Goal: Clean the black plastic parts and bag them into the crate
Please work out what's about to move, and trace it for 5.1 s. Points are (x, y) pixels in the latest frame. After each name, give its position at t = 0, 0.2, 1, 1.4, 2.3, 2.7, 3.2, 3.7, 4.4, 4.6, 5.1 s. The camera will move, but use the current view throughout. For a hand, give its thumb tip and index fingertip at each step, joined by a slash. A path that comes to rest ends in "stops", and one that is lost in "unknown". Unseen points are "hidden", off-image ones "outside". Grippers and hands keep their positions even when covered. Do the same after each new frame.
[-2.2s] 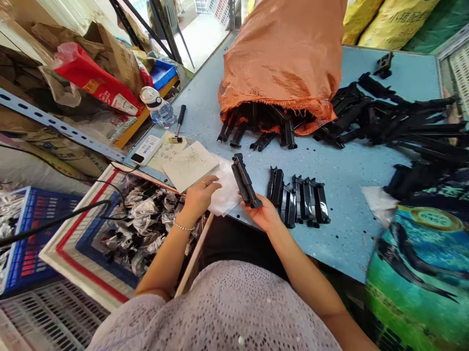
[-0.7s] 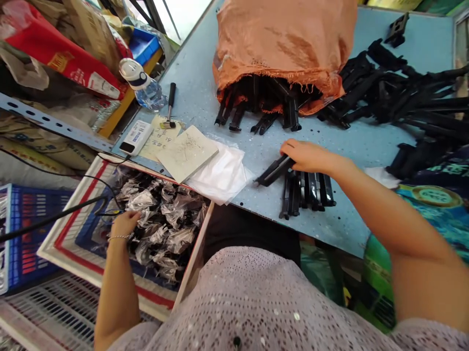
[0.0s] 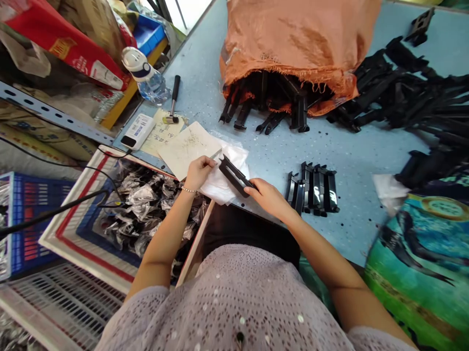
pair of black plastic parts: (237, 175) (238, 175) (199, 192) (101, 228) hidden hidden hidden hidden hidden hidden hidden
pair of black plastic parts: (295, 192) (295, 192) (295, 192) (294, 196) (232, 154) (234, 177) (183, 207) hidden hidden hidden hidden
pair of black plastic parts: (312, 188) (312, 188) (312, 188) (312, 188) (312, 188) (312, 188) (312, 188) (305, 182) (236, 147) (238, 166) (233, 184)
clear plastic bag: (218, 174) (220, 173) (205, 186) (100, 228) hidden hidden hidden hidden hidden hidden hidden
clear plastic bag: hidden hidden hidden hidden (222, 179) (222, 170) (183, 203) hidden hidden hidden hidden
left hand: (208, 166)/(210, 166) (205, 169)/(212, 161) (189, 219)/(193, 205) (125, 213)/(112, 222) (211, 168)/(215, 167) (213, 179)/(224, 164) (186, 229)/(191, 221) unknown
right hand: (243, 188)/(243, 188) (245, 187)/(243, 189) (221, 228)/(209, 210) (293, 210)/(304, 212) (229, 165)/(228, 166) (232, 183)/(227, 185) (248, 204)/(237, 195) (303, 196)/(309, 186) (234, 162)/(233, 160) (238, 178)/(233, 176) (233, 190)/(231, 191)

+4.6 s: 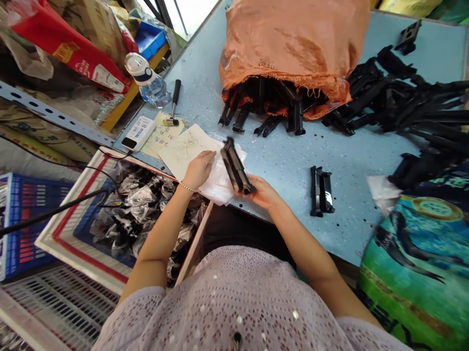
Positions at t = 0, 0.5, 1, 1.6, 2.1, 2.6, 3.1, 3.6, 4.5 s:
pair of black plastic parts: (236, 167) (231, 184) (154, 229) hidden hidden hidden hidden hidden hidden
pair of black plastic parts: (322, 191) (322, 191) (322, 191) (291, 177) (235, 151) (230, 180) (159, 228) (151, 196) hidden
clear plastic bag: (219, 174) (225, 175) (155, 227) hidden hidden hidden hidden hidden hidden
clear plastic bag: hidden hidden hidden hidden (222, 177) (224, 173) (161, 225) (151, 196) hidden
left hand: (205, 165)/(214, 156) (213, 192)/(225, 178) (150, 232)/(157, 227) (200, 187)/(200, 190) (213, 169)/(213, 169) (215, 188)/(228, 171) (157, 233)/(159, 229) (155, 202)/(152, 206) (279, 183)/(274, 166)
right hand: (236, 179)/(231, 177) (231, 191)/(230, 192) (284, 201)/(278, 191) (289, 191)/(284, 189) (231, 163)/(230, 168) (228, 187)/(225, 189) (246, 200)/(240, 196) (256, 142)/(259, 128) (283, 160)/(282, 171)

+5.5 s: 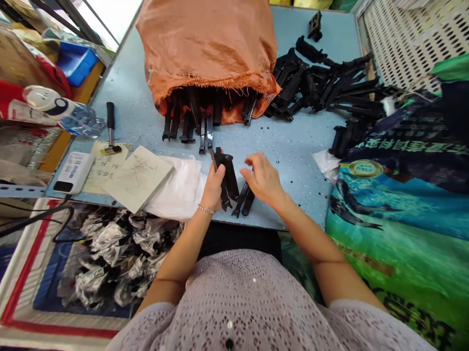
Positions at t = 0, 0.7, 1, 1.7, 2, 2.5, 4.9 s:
left hand: (221, 163)/(223, 155) (236, 183)/(229, 178) (196, 167)/(198, 161) (221, 176)/(219, 173) (234, 188)/(225, 178) (221, 151)/(229, 145) (220, 193)/(219, 174)
right hand: (233, 168)/(234, 171) (213, 153)/(220, 151) (209, 162)/(209, 159) (230, 167)/(234, 170) (275, 103)/(277, 92) (266, 170)/(256, 165) (237, 211)/(235, 193)

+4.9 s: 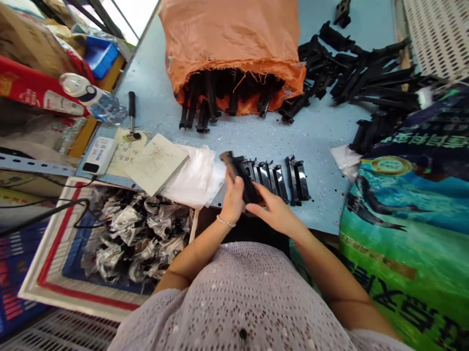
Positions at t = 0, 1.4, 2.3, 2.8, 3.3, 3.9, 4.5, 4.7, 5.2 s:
pair of black plastic parts: (240, 177) (198, 177) (140, 254) (119, 223) hidden hidden hidden hidden hidden
pair of black plastic parts: (251, 173) (251, 173) (251, 173) (232, 167) (219, 150) (204, 177) (208, 179) (206, 176) (141, 241)
clear plastic bag: hidden (190, 182) (145, 247) (118, 221) hidden hidden hidden hidden hidden
clear plastic bag: hidden hidden hidden hidden (200, 174) (193, 178) (196, 177) (198, 170) (148, 234)
left hand: (232, 181)/(232, 163) (172, 177)/(180, 167) (131, 265)/(139, 255) (128, 225)/(127, 234) (190, 171)/(186, 173) (177, 175)/(181, 159) (188, 198)/(193, 179) (189, 206)/(190, 188) (136, 251)/(142, 243)
right hand: (249, 200)/(247, 183) (201, 184)/(198, 190) (228, 195)/(218, 186) (238, 176)/(235, 168) (216, 165)/(212, 163) (208, 184)/(197, 190) (210, 186)/(209, 195) (209, 185)/(207, 190) (218, 216)/(209, 211)

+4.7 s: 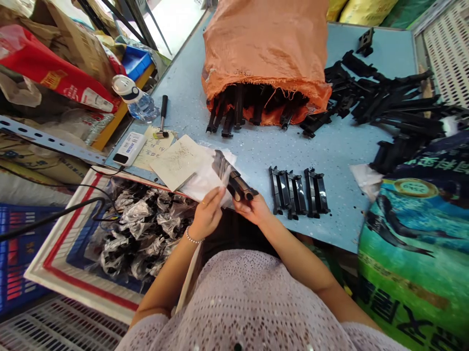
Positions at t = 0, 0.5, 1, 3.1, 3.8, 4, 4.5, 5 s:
pair of black plastic parts: (233, 176) (164, 233) (160, 205) hidden hidden hidden hidden hidden
pair of black plastic parts: (279, 190) (279, 190) (267, 197) (117, 245) hidden hidden hidden hidden
pair of black plastic parts: (296, 194) (296, 194) (296, 194) (292, 194) (227, 156) (215, 153) (233, 163) (236, 168)
clear plastic bag: (225, 171) (169, 226) (161, 205) hidden hidden hidden hidden hidden
left hand: (212, 204)/(218, 186) (158, 241)/(163, 234) (164, 212)/(162, 216) (128, 225)/(114, 232) (214, 169)/(210, 169) (210, 167)/(206, 162) (208, 179)/(202, 173) (223, 179)/(216, 168)
right hand: (234, 186)/(231, 190) (242, 217)/(233, 210) (274, 202)/(273, 192) (296, 204)/(299, 197) (230, 170)/(225, 165) (217, 165)/(215, 164) (235, 174)/(229, 174) (235, 180)/(232, 180)

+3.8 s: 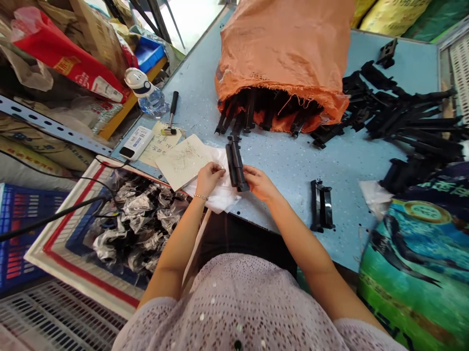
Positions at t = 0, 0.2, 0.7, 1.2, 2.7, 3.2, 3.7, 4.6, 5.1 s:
pair of black plastic parts: (236, 164) (224, 159) (241, 171) (245, 177) (148, 237) hidden hidden hidden hidden
pair of black plastic parts: (322, 206) (322, 206) (322, 206) (322, 206) (322, 206) (302, 197) (246, 157) (232, 179) (163, 227)
clear plastic bag: (222, 185) (221, 186) (222, 186) (227, 186) (144, 234) hidden hidden hidden hidden
clear plastic bag: hidden hidden hidden hidden hidden hidden (224, 179) (233, 176) (170, 222)
left hand: (219, 172)/(215, 172) (216, 170)/(212, 165) (213, 182)/(208, 176) (228, 184)/(222, 172) (143, 238)/(149, 235) (180, 199)/(180, 201) (220, 168)/(215, 168) (224, 207)/(239, 194) (164, 235)/(167, 231)
right hand: (237, 176)/(232, 170) (224, 170)/(221, 168) (241, 181)/(234, 180) (240, 187)/(236, 186) (284, 212)/(280, 203) (301, 205)/(297, 202) (242, 170)/(239, 171) (234, 193)/(238, 176) (231, 211)/(230, 207)

